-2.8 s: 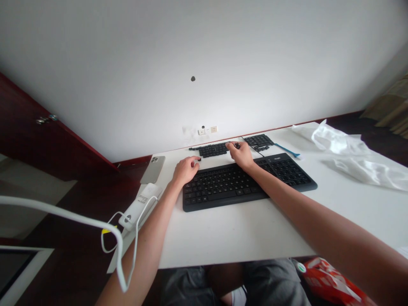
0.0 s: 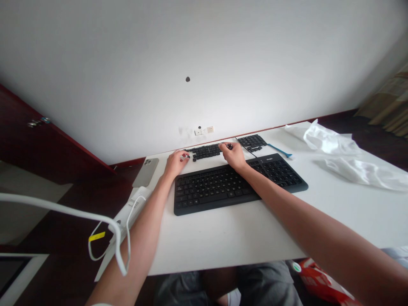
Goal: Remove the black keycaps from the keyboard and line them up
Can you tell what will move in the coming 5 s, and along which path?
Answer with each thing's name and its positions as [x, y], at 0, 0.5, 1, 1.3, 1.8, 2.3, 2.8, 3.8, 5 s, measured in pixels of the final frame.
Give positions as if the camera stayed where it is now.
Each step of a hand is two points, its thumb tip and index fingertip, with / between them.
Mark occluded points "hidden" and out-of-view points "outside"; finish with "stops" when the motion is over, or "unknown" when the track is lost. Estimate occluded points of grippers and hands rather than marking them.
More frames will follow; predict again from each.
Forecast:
small black and silver tool: [229, 147] [230, 146] [230, 148] [229, 147] [230, 146] [230, 147] [229, 147] [231, 147] [192, 159]
black keycap: [185, 156] [187, 158] [184, 158] [190, 172] [196, 183] [196, 184] [196, 185] hidden hidden
left hand: [188, 159]/[190, 156] [182, 159]/[183, 153] [187, 159]/[187, 156] [191, 174]/[191, 169] [197, 185]/[197, 184] [197, 186]/[198, 186] [196, 185]/[197, 185] [183, 156]/[179, 167] [182, 157]/[177, 167]
right hand: [220, 144]/[226, 154] [221, 145]/[227, 154] [221, 145]/[227, 154] [221, 144]/[227, 154] [220, 145]/[227, 154] [220, 145]/[227, 154] [220, 146]/[228, 154] [221, 144]/[227, 155] [175, 162]/[191, 170]

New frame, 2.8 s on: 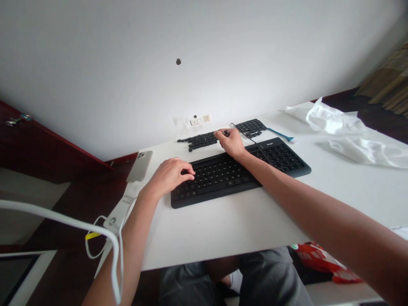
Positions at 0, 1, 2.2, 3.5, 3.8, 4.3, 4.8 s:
small black and silver tool: [226, 133] [228, 133] [185, 148] [220, 144] stops
left hand: [193, 177]/[193, 177] [176, 147]/[174, 159] [176, 147]/[172, 159] [182, 152]/[173, 162] [181, 151]/[182, 155] [182, 152]/[190, 144] [185, 151]/[188, 149]
right hand: [216, 133]/[225, 141] [217, 131]/[224, 142] [167, 153]/[185, 161] [211, 148]/[221, 150] [211, 147]/[221, 149] [212, 144]/[219, 147] [212, 143]/[219, 147]

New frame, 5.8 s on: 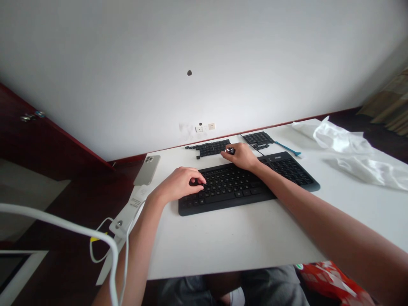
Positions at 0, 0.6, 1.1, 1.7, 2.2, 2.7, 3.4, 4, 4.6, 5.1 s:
small black and silver tool: [231, 151] [231, 151] [230, 151] [231, 151] [237, 145] [202, 161] [201, 163] [201, 165] [232, 144] [239, 148]
left hand: [202, 187]/[205, 186] [203, 190]/[204, 190] [204, 189]/[205, 191] [201, 169]/[199, 171] [186, 154]/[182, 166] [182, 154]/[177, 166] [185, 155]/[179, 166] [185, 155]/[179, 167] [185, 155]/[180, 167] [193, 164]/[198, 156]
right hand: [222, 153]/[229, 156] [223, 152]/[233, 156] [223, 153]/[231, 157] [222, 152]/[229, 156] [225, 144]/[234, 153] [185, 164]/[201, 170] [184, 168]/[199, 179] [183, 170]/[199, 180] [218, 143]/[228, 155] [228, 146]/[236, 155]

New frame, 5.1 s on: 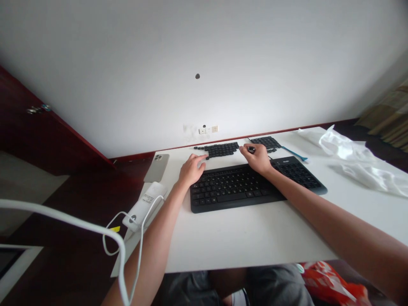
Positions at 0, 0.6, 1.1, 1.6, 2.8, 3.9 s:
black keycap: [207, 158] [201, 165] [198, 163] [198, 164] [218, 190] [218, 192]
left hand: [203, 164]/[208, 156] [203, 165]/[208, 158] [198, 166]/[203, 160] [199, 166]/[201, 164] [219, 192]/[222, 192] [220, 192]/[222, 195]

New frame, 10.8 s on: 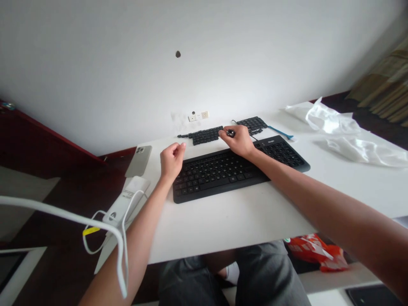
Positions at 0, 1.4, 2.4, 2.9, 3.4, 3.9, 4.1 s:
small black and silver tool: [231, 133] [193, 165] [190, 167] [204, 157] [204, 169] [221, 141] [220, 142]
left hand: [185, 143]/[176, 157] [175, 142]/[172, 155] [175, 142]/[172, 155] [176, 142]/[172, 155] [176, 142]/[172, 155] [183, 153]/[184, 157] [198, 183]/[198, 174]
right hand: [220, 133]/[230, 140] [177, 162]/[196, 175] [175, 165]/[196, 176] [188, 161]/[205, 168] [196, 182]/[205, 176] [213, 140]/[219, 145] [213, 141]/[216, 143]

